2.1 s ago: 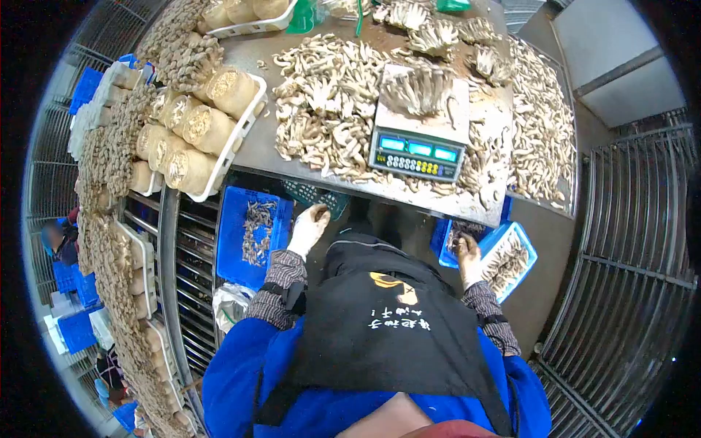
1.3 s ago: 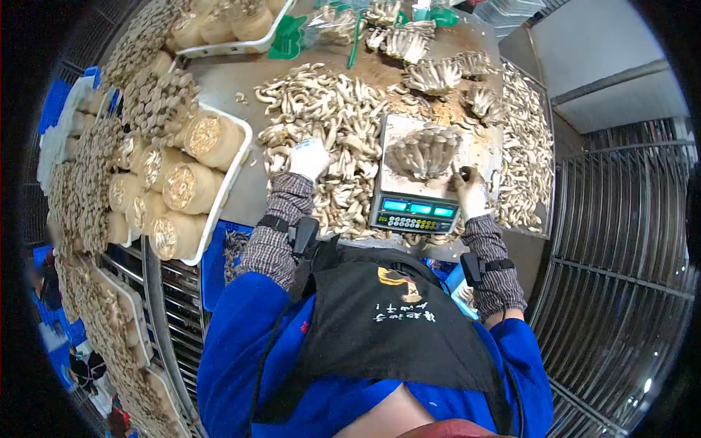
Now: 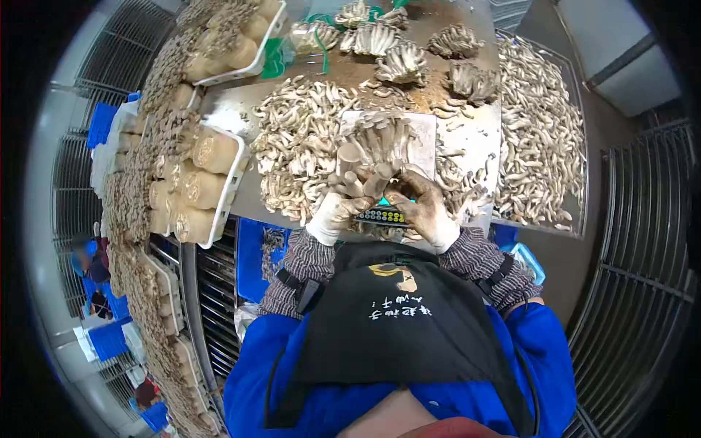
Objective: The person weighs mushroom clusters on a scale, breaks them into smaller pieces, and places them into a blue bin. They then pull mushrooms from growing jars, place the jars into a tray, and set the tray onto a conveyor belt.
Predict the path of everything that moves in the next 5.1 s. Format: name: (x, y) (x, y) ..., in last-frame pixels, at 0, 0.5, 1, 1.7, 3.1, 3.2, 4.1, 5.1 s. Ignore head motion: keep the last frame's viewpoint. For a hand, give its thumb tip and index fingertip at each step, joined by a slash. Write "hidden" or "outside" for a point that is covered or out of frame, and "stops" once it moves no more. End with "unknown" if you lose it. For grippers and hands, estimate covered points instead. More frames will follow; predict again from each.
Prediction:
small long-stemmed mushroom cluster: (365, 171) (400, 153) (419, 159) stops
left hand: (364, 206)/(366, 174) (382, 175)/(380, 161) (370, 189)/(376, 166) (264, 172)/(268, 167) (277, 123)/(271, 109) (283, 117)/(272, 101) (271, 150)/(276, 137) (277, 149)/(275, 138)
right hand: (386, 199)/(390, 174) (412, 162)/(413, 152) (432, 164)/(435, 156) (466, 191)/(467, 186) (462, 214)/(463, 207) (461, 214)/(461, 208) (459, 203)/(461, 196) (444, 192)/(448, 186)

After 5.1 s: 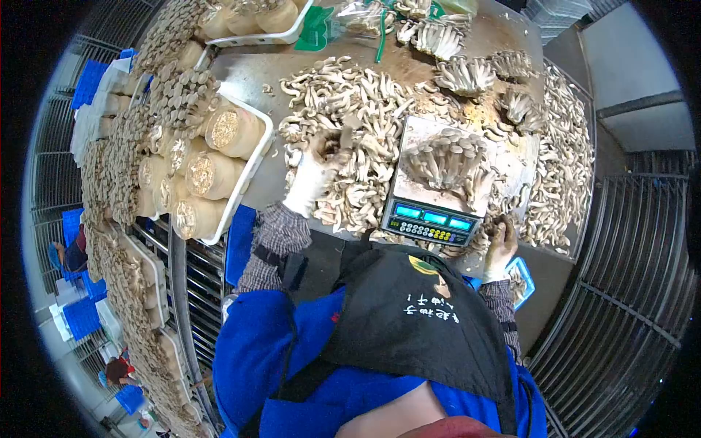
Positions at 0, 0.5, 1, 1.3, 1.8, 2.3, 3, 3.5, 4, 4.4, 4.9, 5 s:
small mushroom sprig: (341, 136) (472, 208) hidden hidden hidden hidden hidden hidden hidden hidden hidden hidden
small pale mushroom cluster: hidden hidden hidden (308, 182) (311, 180) (313, 182) (347, 179) (377, 179) (321, 149) (331, 159) stops
left hand: (349, 152)/(342, 135) (464, 232)/(464, 204) (307, 197)/(297, 190) (316, 200)/(295, 187) (308, 193)/(296, 186) (313, 198)/(299, 183) (331, 178)/(338, 171) (358, 178)/(366, 162) (312, 164)/(300, 152) (361, 171)/(344, 150) (375, 185)/(366, 162) (380, 186)/(373, 162)
right hand: (502, 225)/(503, 218) (477, 212)/(473, 209) (482, 181)/(485, 178) (493, 190)/(492, 183) (501, 219)/(499, 212) (497, 222)/(495, 213) (485, 229)/(484, 217) (527, 202)/(529, 196) (525, 190)/(529, 192) (522, 192)/(529, 197) (508, 184)/(511, 191) (507, 183)/(511, 190)

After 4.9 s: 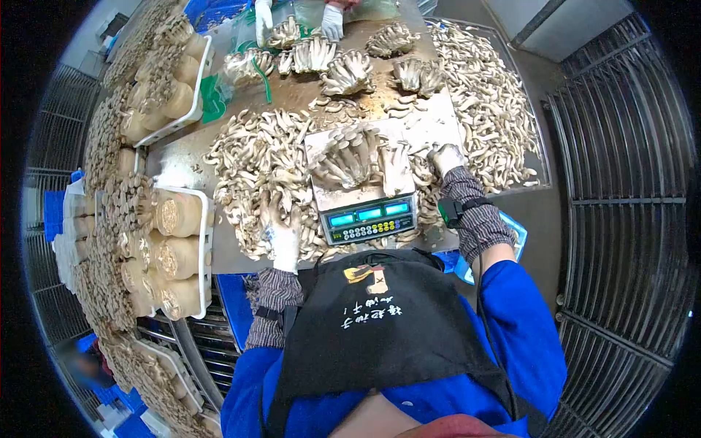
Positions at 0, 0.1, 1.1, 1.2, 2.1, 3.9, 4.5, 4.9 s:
large fan-shaped mushroom cluster: (346, 157) (346, 157) (346, 157) (346, 157) (346, 157) (285, 180) (268, 180) (298, 172)
small long-stemmed mushroom cluster: (394, 165) (394, 165) (394, 165) (394, 165) (391, 161) (365, 158) (350, 150) (368, 150)
left hand: (295, 210)/(278, 195) (298, 209)/(282, 192) (299, 211)/(284, 197) (297, 212)/(283, 199) (320, 191)/(311, 179) (263, 206)/(270, 192) (252, 219)/(254, 186) (273, 206)/(279, 173)
right hand: (431, 149)/(439, 153) (430, 148)/(439, 153) (425, 184)/(431, 177) (426, 188)/(432, 178) (384, 178)/(409, 150) (371, 168)/(379, 147) (346, 152)/(357, 145) (367, 155)/(366, 140)

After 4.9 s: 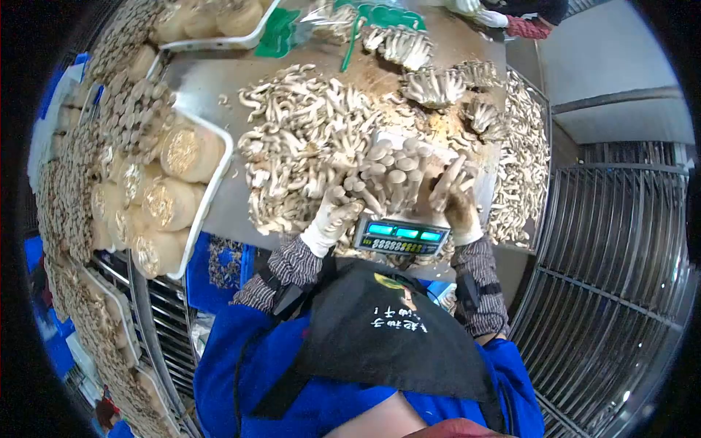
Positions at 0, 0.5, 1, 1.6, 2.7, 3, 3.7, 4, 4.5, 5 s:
large fan-shaped mushroom cluster: (386, 177) (477, 71) (465, 31) (458, 37) (452, 44) (452, 44) (452, 44) (452, 44) (452, 44) hidden
small long-stemmed mushroom cluster: (447, 183) (512, 81) (485, 36) (478, 40) (478, 44) (478, 45) (478, 45) (478, 45) (478, 45) hidden
left hand: (361, 210)/(368, 171) (462, 60)/(465, 59) (457, 27)/(459, 29) (453, 32)/(453, 36) (337, 81)/(324, 82) (292, 216)/(299, 214) (300, 261)/(295, 261) (333, 237)/(315, 239) (323, 235)/(318, 233) (331, 227)/(323, 222)
right hand: (448, 189)/(447, 171) (509, 90)/(504, 77) (480, 42)/(473, 35) (476, 43)/(470, 38) (533, 114)/(531, 107) (497, 135)/(494, 130) (505, 71)/(507, 72) (484, 67)/(489, 68) (478, 34)/(478, 33) (498, 50)/(497, 45)

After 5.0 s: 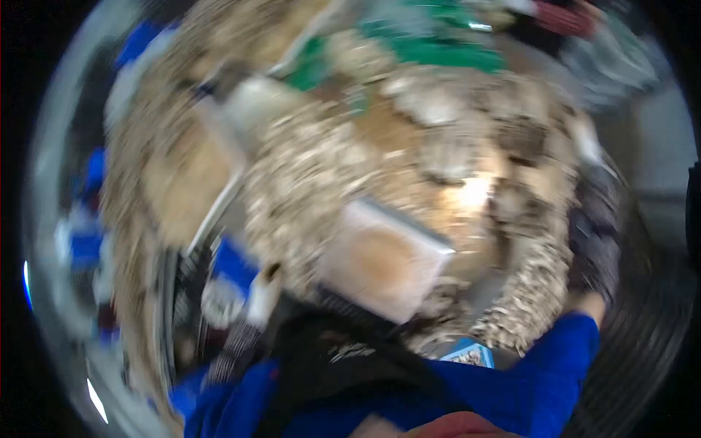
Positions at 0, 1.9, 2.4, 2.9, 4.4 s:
broad brown-capped mushroom cluster: hidden (190, 133) (188, 126) (179, 116) (217, 216)
left hand: (281, 272)/(281, 265) (186, 164)/(169, 146) (187, 150)/(170, 136) (173, 133)/(176, 137) (199, 246)/(207, 209)
right hand: (557, 111)/(559, 103) (207, 140)/(208, 131) (204, 136)/(202, 123) (177, 131)/(186, 119) (190, 260)/(216, 230)

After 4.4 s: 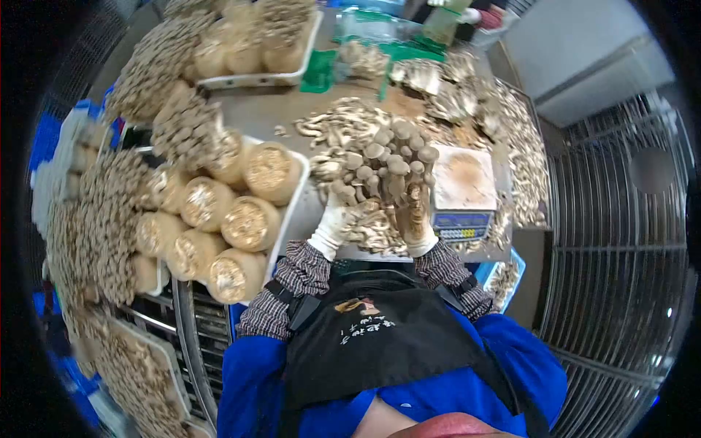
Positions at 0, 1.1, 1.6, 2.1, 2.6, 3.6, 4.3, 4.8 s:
broad brown-capped mushroom cluster: (386, 162) (468, 177) (468, 177) (468, 177) (468, 177) (468, 177) hidden hidden
round brown-capped mushroom cluster: (197, 140) (197, 140) (197, 140) (197, 140) (197, 140) (197, 140) (212, 147) (221, 148)
left hand: (374, 205)/(356, 169) (439, 184)/(432, 167) (422, 183)/(418, 171) (429, 161)/(424, 151) (304, 355)/(299, 356) (221, 179)/(192, 183) (225, 164)/(190, 169) (225, 164)/(195, 157)
right hand: (420, 186)/(415, 157) (503, 199)/(497, 192) (495, 208)/(489, 203) (489, 207)/(482, 199) (444, 210)/(431, 203) (415, 204)/(405, 194) (212, 113)/(205, 108) (221, 113)/(215, 126)

